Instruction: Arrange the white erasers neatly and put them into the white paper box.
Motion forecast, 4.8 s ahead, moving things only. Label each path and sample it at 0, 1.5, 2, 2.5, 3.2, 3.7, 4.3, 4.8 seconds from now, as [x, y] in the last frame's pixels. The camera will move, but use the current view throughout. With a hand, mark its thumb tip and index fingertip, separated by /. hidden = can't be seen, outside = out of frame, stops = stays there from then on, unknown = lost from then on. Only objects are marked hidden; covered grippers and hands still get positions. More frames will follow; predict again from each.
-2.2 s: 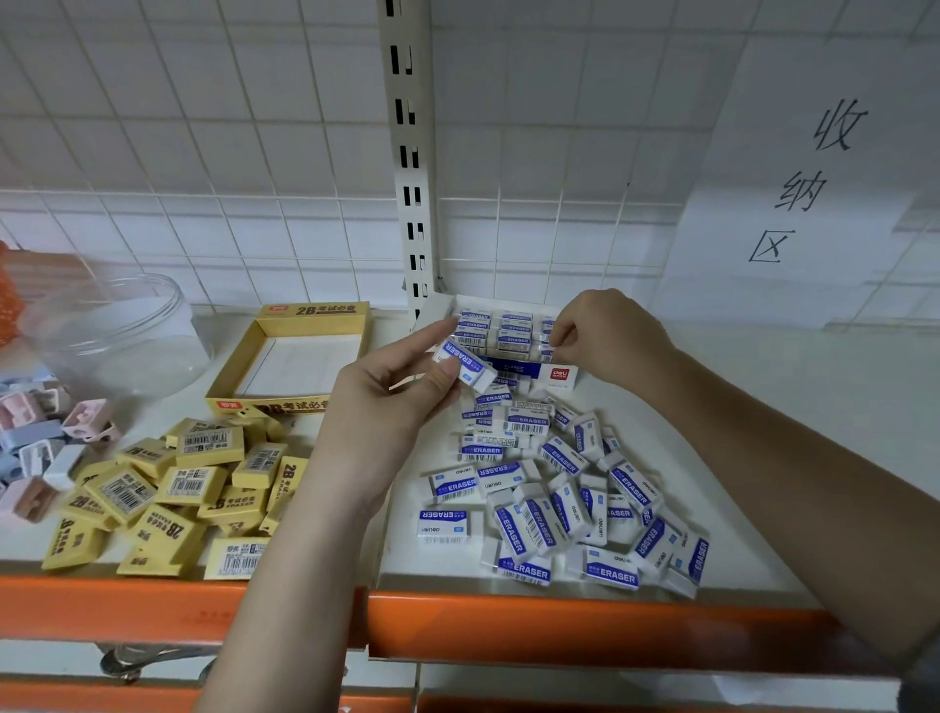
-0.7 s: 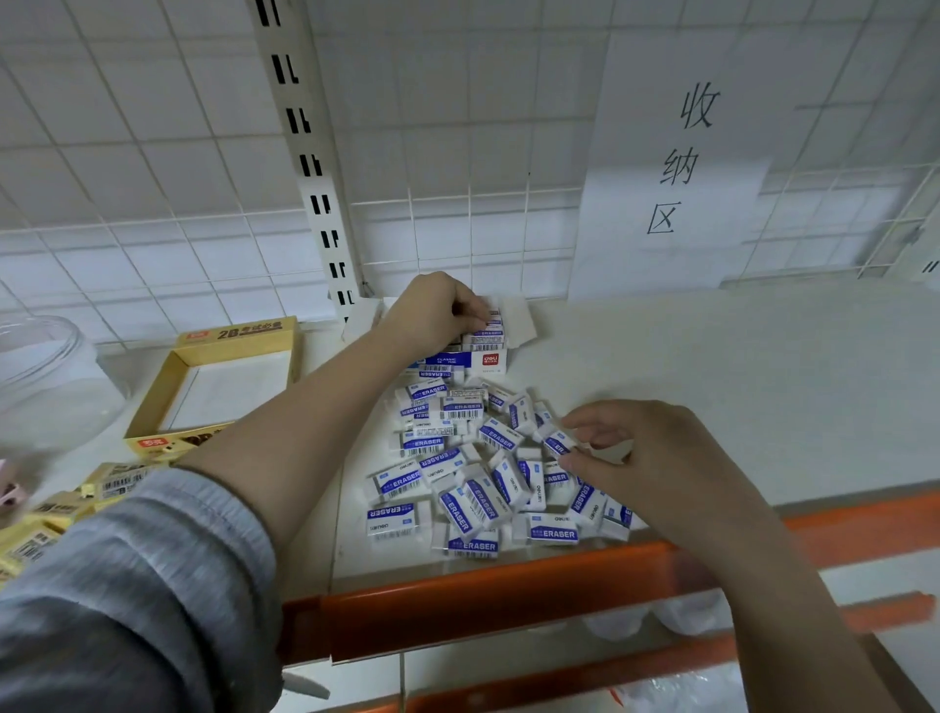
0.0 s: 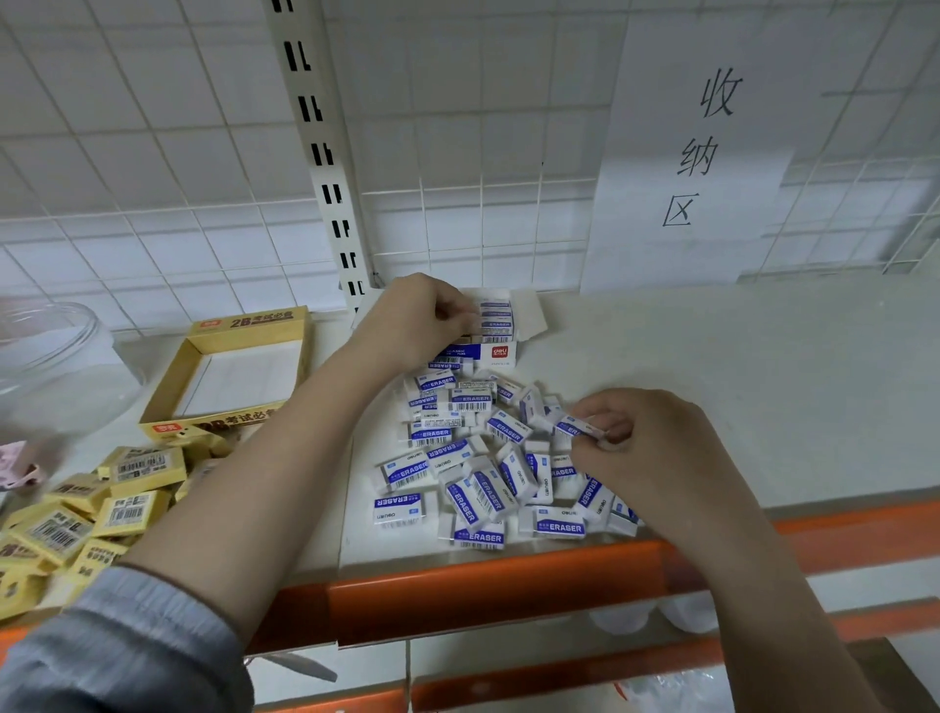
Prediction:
white eraser with blue sleeve: [577, 428] [440, 329] hidden hidden hidden hidden hidden hidden
white eraser with blue sleeve: [426, 403] [389, 397] [364, 410] [363, 411] [405, 317] [411, 330] stops
white eraser with blue sleeve: [507, 428] [507, 428] [507, 428] [507, 428] [507, 428] [507, 428] [499, 422] [523, 416]
left hand: [475, 313]/[480, 312] [393, 402]/[380, 391] [370, 418]/[358, 407] [363, 422]/[355, 407] [400, 327]/[395, 309] [394, 334]/[404, 325] [382, 338]/[400, 326] [420, 399]/[422, 384]
right hand: [576, 435]/[562, 406] [436, 304]/[427, 304] [409, 334]/[409, 331] [423, 331]/[410, 335] [493, 343]/[483, 332] [504, 403]/[497, 376] [498, 422]/[504, 379] [518, 424]/[501, 383]

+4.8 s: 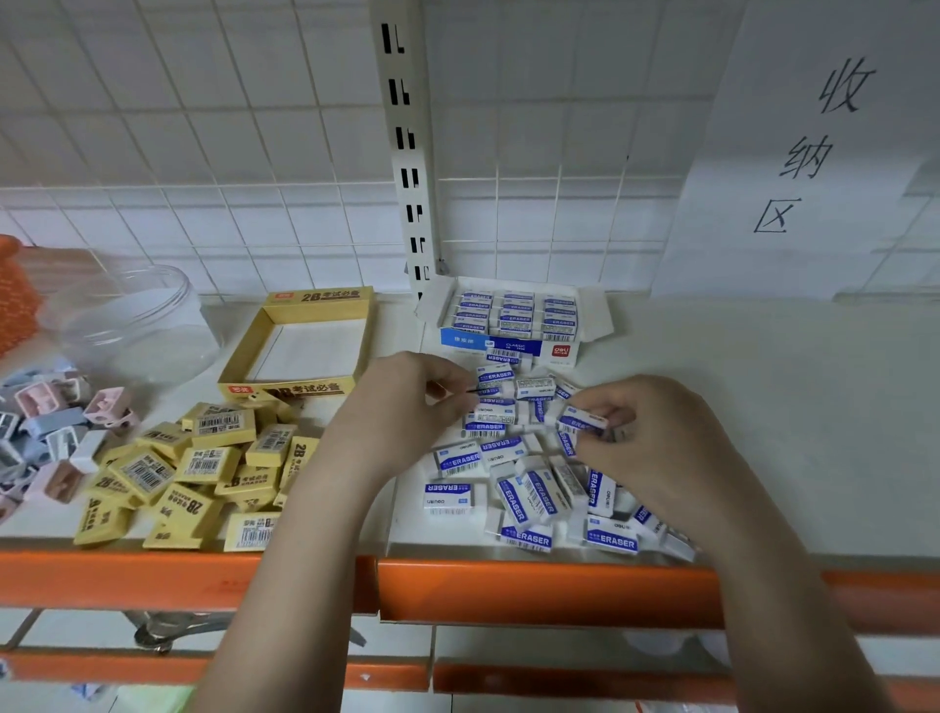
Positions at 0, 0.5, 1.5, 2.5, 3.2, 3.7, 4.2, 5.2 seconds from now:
white eraser with blue sleeve: [582, 420] [606, 370] [505, 330] hidden hidden hidden hidden hidden
white eraser with blue sleeve: [492, 413] [488, 414] [420, 395] [459, 291] [518, 323] [515, 330] stops
white eraser with blue sleeve: [601, 490] [601, 490] [601, 490] [601, 490] [601, 490] [601, 490] [601, 490] [643, 395]
left hand: [478, 390]/[480, 376] [485, 417]/[490, 383] [421, 402]/[428, 375] [447, 286]/[452, 263] [516, 310]/[536, 305] [512, 314]/[526, 315] [502, 301]/[515, 300] [561, 502]/[589, 441]
right hand: [575, 427]/[562, 384] [604, 372]/[591, 338] [510, 330]/[511, 321] [562, 329]/[559, 334] [615, 428]/[611, 413] [625, 426]/[619, 407] [595, 478]/[595, 432] [651, 404]/[651, 341]

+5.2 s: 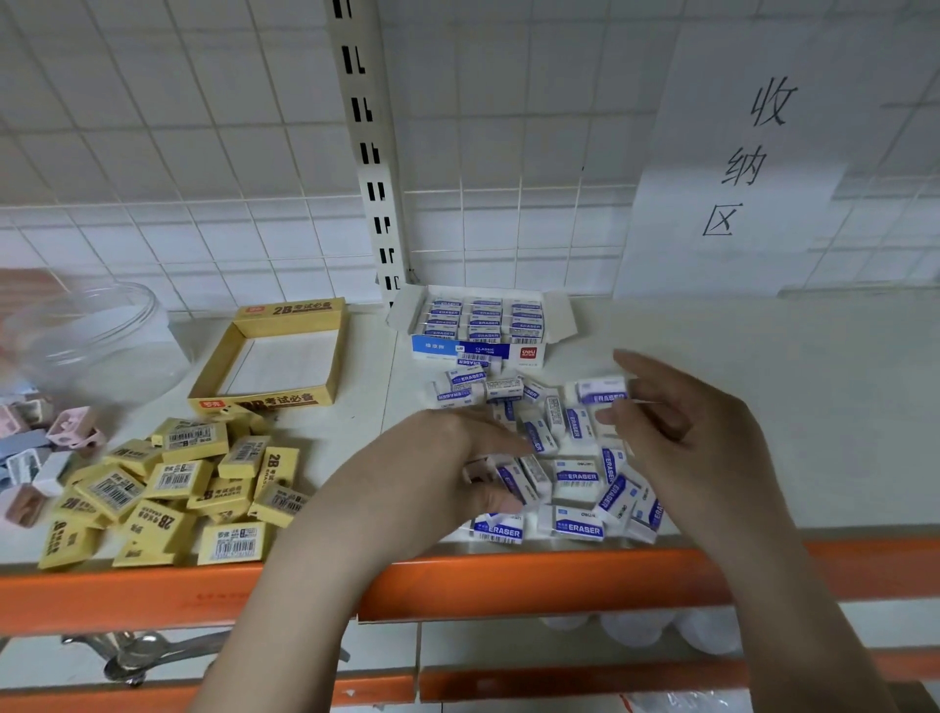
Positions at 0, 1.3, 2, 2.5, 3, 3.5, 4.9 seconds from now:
white eraser with blue sleeve: [602, 390] [520, 331] hidden hidden hidden hidden hidden
white eraser with blue sleeve: hidden [453, 417] [472, 336] [539, 316] [528, 331] [527, 335] hidden
white eraser with blue sleeve: hidden [503, 388] [503, 388] [503, 388] [503, 388] [503, 388] [492, 424]
white eraser with blue sleeve: hidden [611, 458] [611, 458] [611, 458] [611, 458] [611, 458] [608, 477]
left hand: [528, 494]/[553, 435] [466, 426]/[464, 391] [481, 343]/[470, 323] [540, 317]/[537, 300] [523, 340]/[520, 328] [499, 324]/[501, 312] [483, 422]/[485, 407]
right hand: [609, 397]/[606, 338] [521, 338]/[533, 328] [551, 300]/[553, 305] [600, 395]/[594, 402] [606, 405]/[596, 410] [591, 426]/[590, 418] [583, 435]/[581, 424]

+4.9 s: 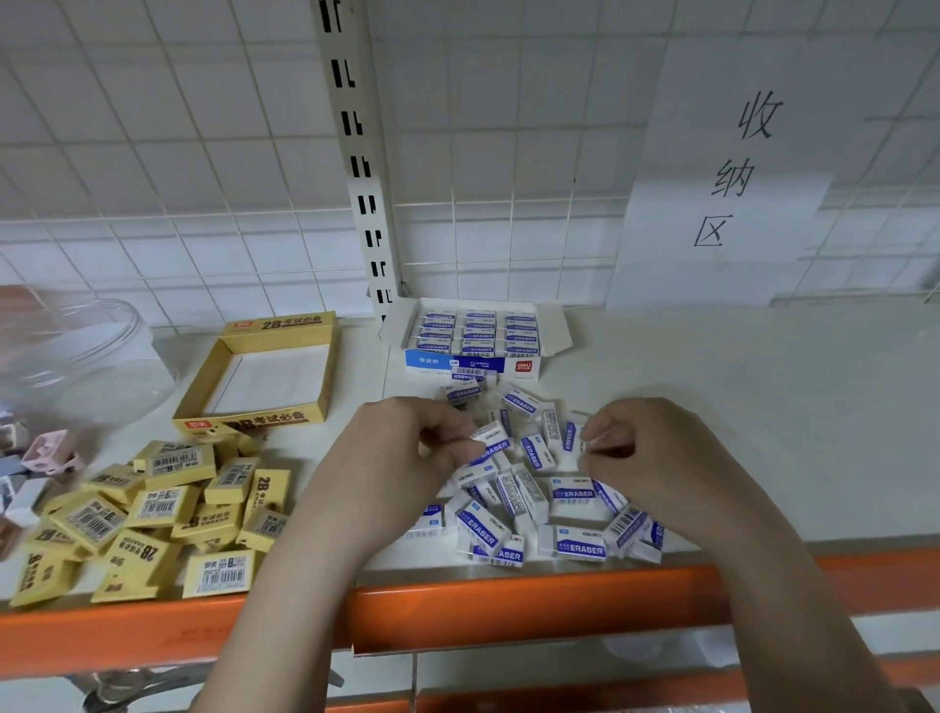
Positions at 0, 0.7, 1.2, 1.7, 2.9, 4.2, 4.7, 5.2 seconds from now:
white eraser with blue sleeve: [489, 441] [436, 322] hidden hidden hidden hidden hidden hidden
white eraser with blue sleeve: [608, 494] [577, 361] [566, 335] [556, 338] [548, 336] [440, 348] hidden hidden
white eraser with blue sleeve: hidden [451, 420] [451, 420] [451, 420] [451, 420] [400, 399] [387, 396] [379, 362]
left hand: [481, 440]/[482, 424] [441, 306]/[446, 304] [435, 364]/[459, 302] [448, 353]/[452, 297] [475, 344]/[472, 291] [388, 399]/[390, 375] [375, 399]/[378, 375] [365, 367]/[365, 341]
right hand: [581, 451]/[579, 439] [570, 336]/[556, 332] [564, 337]/[557, 326] [555, 339]/[551, 330] [548, 340]/[542, 339] [451, 337]/[443, 343] [430, 346]/[448, 344] [445, 326]/[458, 334]

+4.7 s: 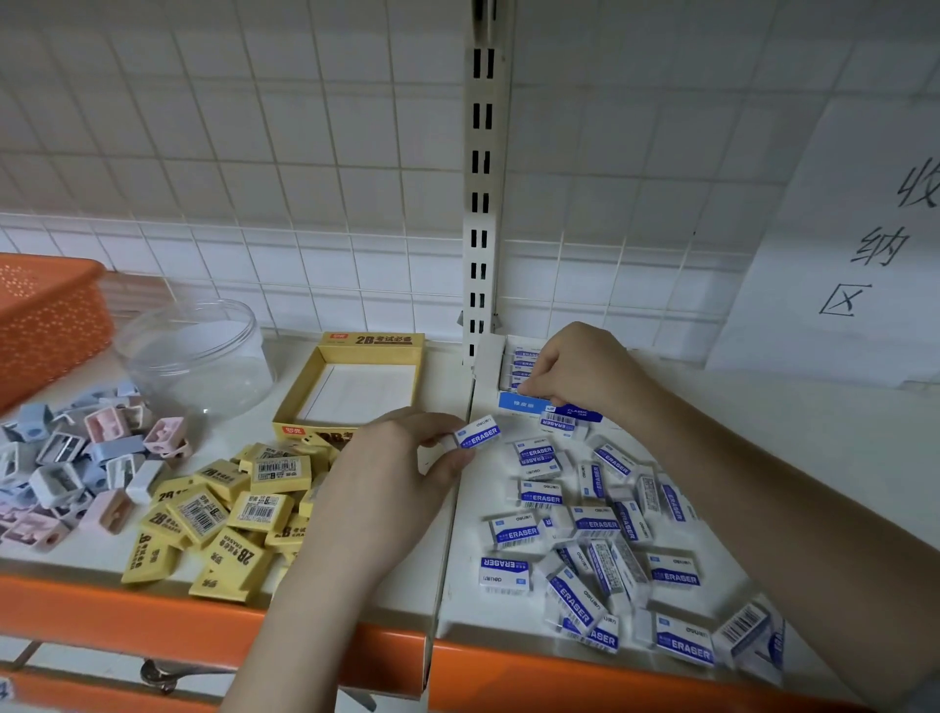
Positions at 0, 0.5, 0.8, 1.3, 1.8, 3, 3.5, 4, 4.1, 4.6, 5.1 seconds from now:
white eraser with blue sleeve: [476, 432] [472, 396] [534, 359] [526, 383] [528, 386] hidden hidden hidden hidden hidden hidden
white eraser with blue sleeve: [674, 498] [674, 498] [674, 498] [674, 498] [674, 498] [671, 493] [702, 432] [592, 391] [590, 395] [577, 401] hidden
white eraser with blue sleeve: [593, 520] [593, 520] [593, 520] [593, 520] [593, 520] [593, 520] [603, 526] [605, 530] [605, 523] [557, 487] [531, 454]
left hand: [471, 437]/[474, 412] [464, 403]/[465, 375] [527, 365]/[532, 340] [520, 381]/[521, 372] [519, 387]/[520, 385] [556, 380]/[553, 384] [617, 533]/[591, 493] [607, 520]/[628, 510] [620, 535]/[630, 516] [571, 501]/[574, 468] [538, 470]/[548, 439]
right hand: [520, 384]/[536, 384] [539, 368]/[551, 377] [600, 385]/[609, 399] [645, 428]/[642, 433] [642, 435]/[638, 440] [665, 494]/[672, 444] [706, 437]/[694, 426] [600, 387]/[593, 381] [595, 391]/[589, 389] [578, 395]/[586, 394] [581, 403]/[584, 385]

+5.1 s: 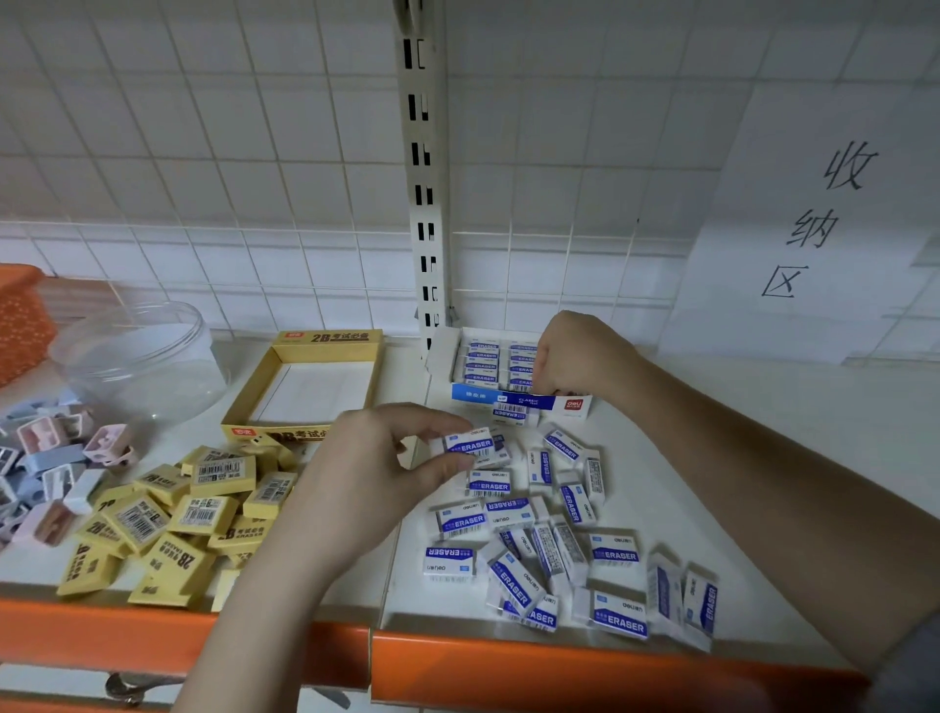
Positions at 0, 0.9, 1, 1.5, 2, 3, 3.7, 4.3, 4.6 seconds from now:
white eraser with blue sleeve: [470, 442] [535, 378] [535, 386] [527, 385] hidden hidden hidden hidden hidden
white eraser with blue sleeve: [593, 475] [593, 475] [593, 475] [593, 475] [594, 471] [608, 388] [569, 389] hidden hidden
white eraser with blue sleeve: [485, 441] [485, 441] [485, 441] [485, 441] [485, 441] [490, 445] [473, 425] [478, 418] [483, 416]
left hand: [479, 459]/[486, 427] [524, 385]/[538, 368] [522, 388]/[536, 372] [516, 383]/[528, 387] [494, 374]/[510, 373] [487, 449]/[488, 408] [473, 424]/[479, 406] [478, 416]/[481, 402] [483, 418]/[487, 401]
right hand: [535, 392]/[539, 373] [609, 461]/[612, 466] [611, 462]/[615, 469] [607, 470]/[610, 477] [585, 471]/[604, 485] [630, 383]/[608, 364] [571, 384]/[584, 377] [566, 391]/[578, 372] [565, 391]/[581, 354]

